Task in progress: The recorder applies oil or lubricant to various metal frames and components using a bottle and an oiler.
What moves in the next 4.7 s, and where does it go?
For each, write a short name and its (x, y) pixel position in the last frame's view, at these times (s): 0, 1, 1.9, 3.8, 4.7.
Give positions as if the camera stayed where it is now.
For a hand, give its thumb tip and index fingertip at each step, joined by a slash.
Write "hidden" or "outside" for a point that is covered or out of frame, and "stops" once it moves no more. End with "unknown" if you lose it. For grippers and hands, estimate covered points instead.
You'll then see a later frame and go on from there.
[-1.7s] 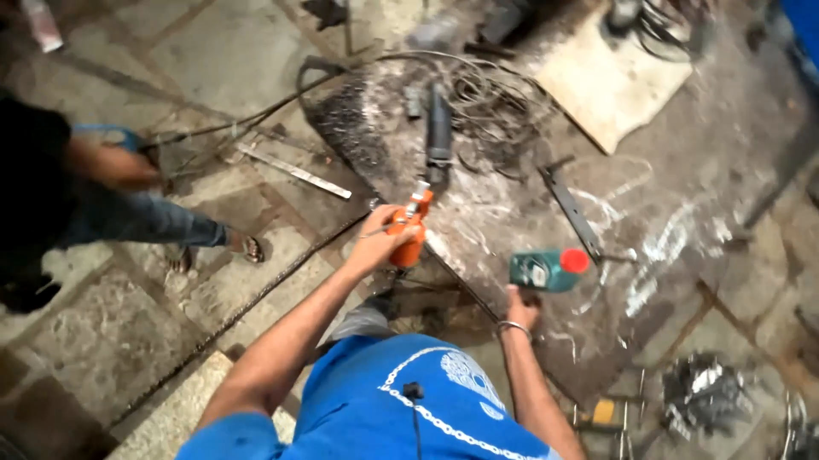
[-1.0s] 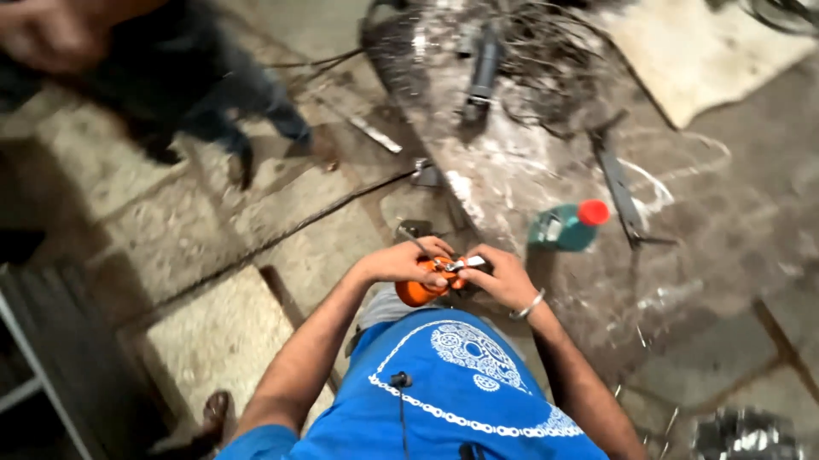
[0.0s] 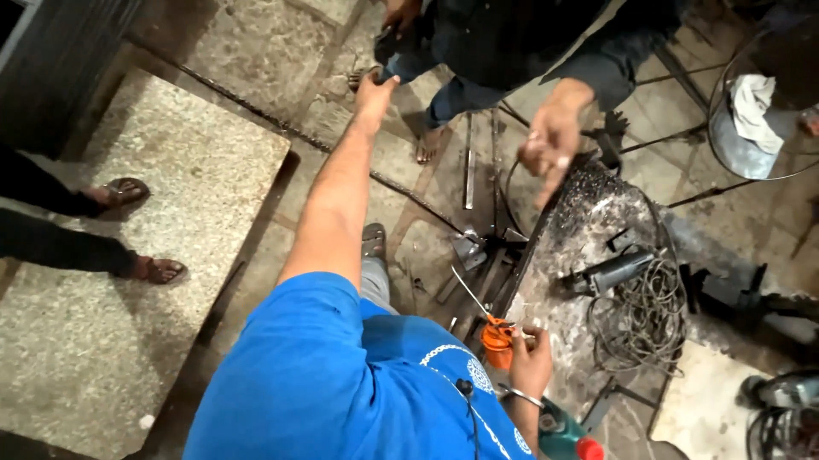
orange oil can body: (498, 342) (520, 273) (493, 334) (537, 368) hidden
orange oiler pump top with spout and handle: (507, 330) (562, 282) (528, 365) (536, 435) (485, 403)
dark grey work glove: (388, 57) (451, 240) (473, 322) (516, 365) outside
left hand: (398, 78)/(384, 71) (422, 206)/(426, 213) (466, 284)/(476, 277) (490, 333)/(496, 324) (523, 439)/(584, 412)
right hand: (516, 332)/(525, 331) (569, 305)/(584, 309) (529, 383)/(539, 386) (593, 457)/(576, 407) (541, 386)/(530, 376)

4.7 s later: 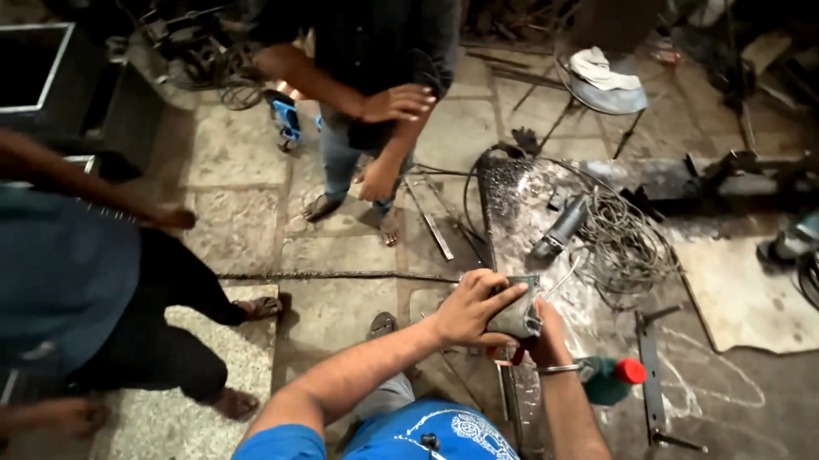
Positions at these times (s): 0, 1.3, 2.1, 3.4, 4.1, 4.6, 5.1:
orange oil can body: hidden (476, 250) (484, 279) (505, 272) (509, 267) (512, 264) (525, 262)
orange oiler pump top with spout and handle: (514, 354) hidden (496, 298) (505, 303) (518, 284) (528, 271) (549, 274)
dark grey work glove: (517, 309) (438, 236) (460, 277) (509, 288) (516, 285) (521, 282) (526, 239)
left hand: (515, 344)/(519, 281) (469, 254)/(442, 228) (476, 260)/(456, 260) (498, 277)/(507, 235) unknown
right hand: (531, 299)/(519, 301) (488, 248)/(489, 255) (501, 264)/(507, 275) (522, 259)/(528, 274) unknown

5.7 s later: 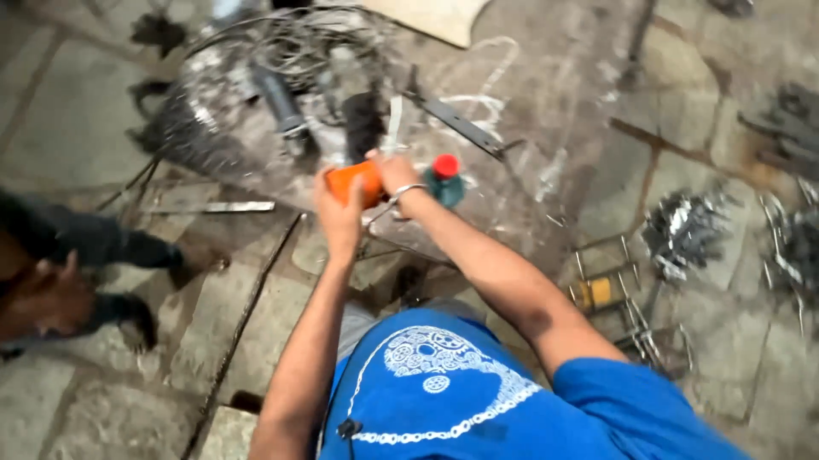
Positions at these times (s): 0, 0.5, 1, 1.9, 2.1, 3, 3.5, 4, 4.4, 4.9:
orange oil can body: (353, 184) (372, 245) (560, 296) (588, 262) (589, 264) (592, 263) (603, 253) (550, 252) (535, 262) (409, 330)
orange oiler pump top with spout and handle: (386, 185) (404, 242) (568, 314) (582, 288) (581, 290) (597, 286) (580, 275) (561, 262) (546, 253) (433, 313)
left hand: (359, 180)/(332, 168) (368, 239)/(355, 233) (569, 310)/(579, 272) (592, 271)/(605, 240) (593, 271)/(607, 242) unknown
right hand: (372, 154)/(381, 168) (388, 209)/(399, 215) (582, 287)/(574, 300) (600, 254)/(595, 259) (603, 253)/(600, 258) (599, 262)/(594, 269) (618, 232)/(614, 244) (553, 248)/(558, 236) (546, 267)/(549, 244) (429, 332)/(431, 299)

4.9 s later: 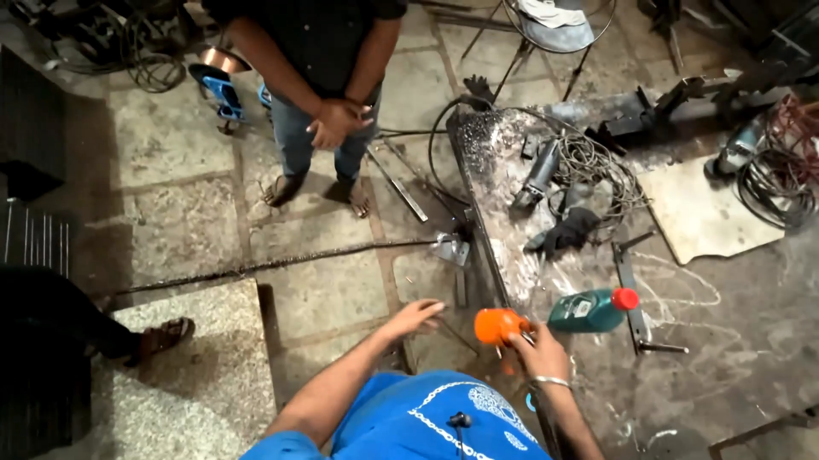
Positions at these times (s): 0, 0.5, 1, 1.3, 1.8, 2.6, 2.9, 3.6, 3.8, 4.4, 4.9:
orange oil can body: (495, 326) (442, 252) (403, 178) (390, 160) (378, 155) (380, 162) (389, 167) (396, 191) (396, 179) (424, 201) (447, 220)
orange oiler pump top with spout and handle: (522, 332) (466, 223) (411, 141) (401, 132) (376, 141) (384, 148) (400, 163) (406, 158) (404, 149) (468, 193) (555, 260)
left hand: (438, 305)/(442, 306) (421, 230)/(454, 245) (385, 179)/(404, 177) (369, 157)/(384, 146) (353, 148)/(380, 143) (350, 150)/(386, 145) (360, 147)/(395, 155) (380, 158)/(406, 181) (376, 147)/(405, 168) (408, 169)/(433, 190) (441, 188)/(464, 210)
right hand: (512, 336)/(525, 327) (478, 244)/(464, 223) (447, 169)/(452, 152) (433, 141)/(430, 137) (364, 130)/(371, 112) (381, 116)/(392, 103) (396, 164)/(410, 142) (410, 171)/(393, 160) (413, 158)/(408, 146) (480, 194)/(486, 185) (561, 265)/(566, 265)

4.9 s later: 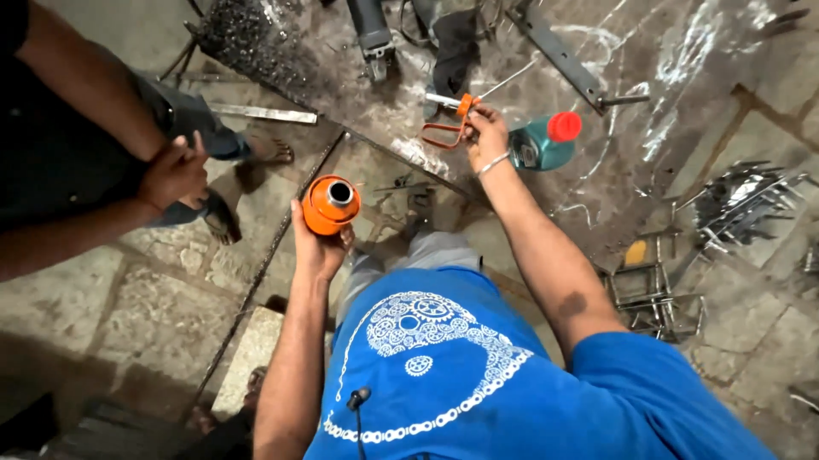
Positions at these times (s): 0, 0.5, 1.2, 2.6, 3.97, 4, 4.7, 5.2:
orange oil can body: (330, 206) (359, 183) (406, 116) (404, 104) stops
orange oiler pump top with spout and handle: (462, 111) (449, 136) (462, 125) stops
green oil bottle: (537, 146) (537, 146) (537, 146) (537, 146) (481, 180) (480, 180) (465, 127) (463, 108)
red bottle cap: (564, 126) (564, 126) (564, 126) (564, 126) (451, 169) (449, 169) (331, 237) (319, 324)
dark grey work glove: (453, 54) (453, 54) (453, 54) (390, 44) (429, 56) stops
left hand: (289, 201)/(335, 194) (318, 179)/(365, 174) (306, 177)/(359, 150) outside/(380, 10) (452, 183)/(456, 148) (452, 182)/(452, 149) (315, 232)/(331, 233) (304, 318)/(318, 320)
right hand: (471, 113)/(476, 108) (446, 137)/(464, 111) (398, 134)/(412, 88) (472, 167)/(493, 136) (482, 198)/(494, 163) (480, 200)/(491, 163) (470, 150)/(478, 96) (471, 132)/(473, 78)

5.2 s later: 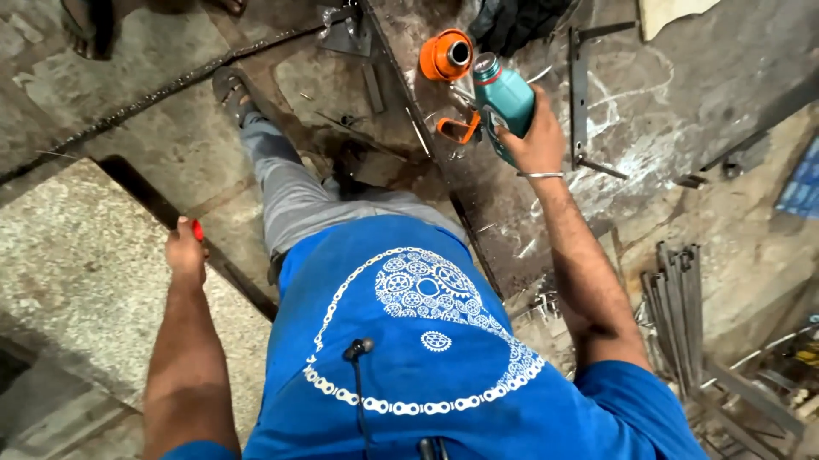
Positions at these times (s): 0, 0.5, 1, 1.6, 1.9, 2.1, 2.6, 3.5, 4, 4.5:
green oil bottle: (505, 105) (517, 134) (500, 167) (495, 167) (490, 165) (490, 162) (515, 118) (512, 87) stops
red bottle cap: (196, 231) (252, 163) (472, 153) hidden hidden hidden hidden (235, 231) (240, 246) (240, 240)
left hand: (182, 215)/(198, 226) (231, 148)/(257, 148) (489, 162)/(481, 146) (491, 156)/(476, 142) (486, 154)/(467, 140) (482, 142)/(463, 136) (253, 190)/(242, 190) (232, 210)/(229, 216) (236, 226)/(238, 236) (237, 219)/(238, 229)
right hand: (496, 131)/(531, 84) (499, 156)/(546, 120) (488, 183)/(521, 155) (480, 181)/(519, 159) (476, 179)/(516, 157) (477, 171)/(518, 151) (502, 144)/(548, 104) (513, 119)/(536, 71) (514, 118)/(534, 69) (518, 114)/(535, 63)

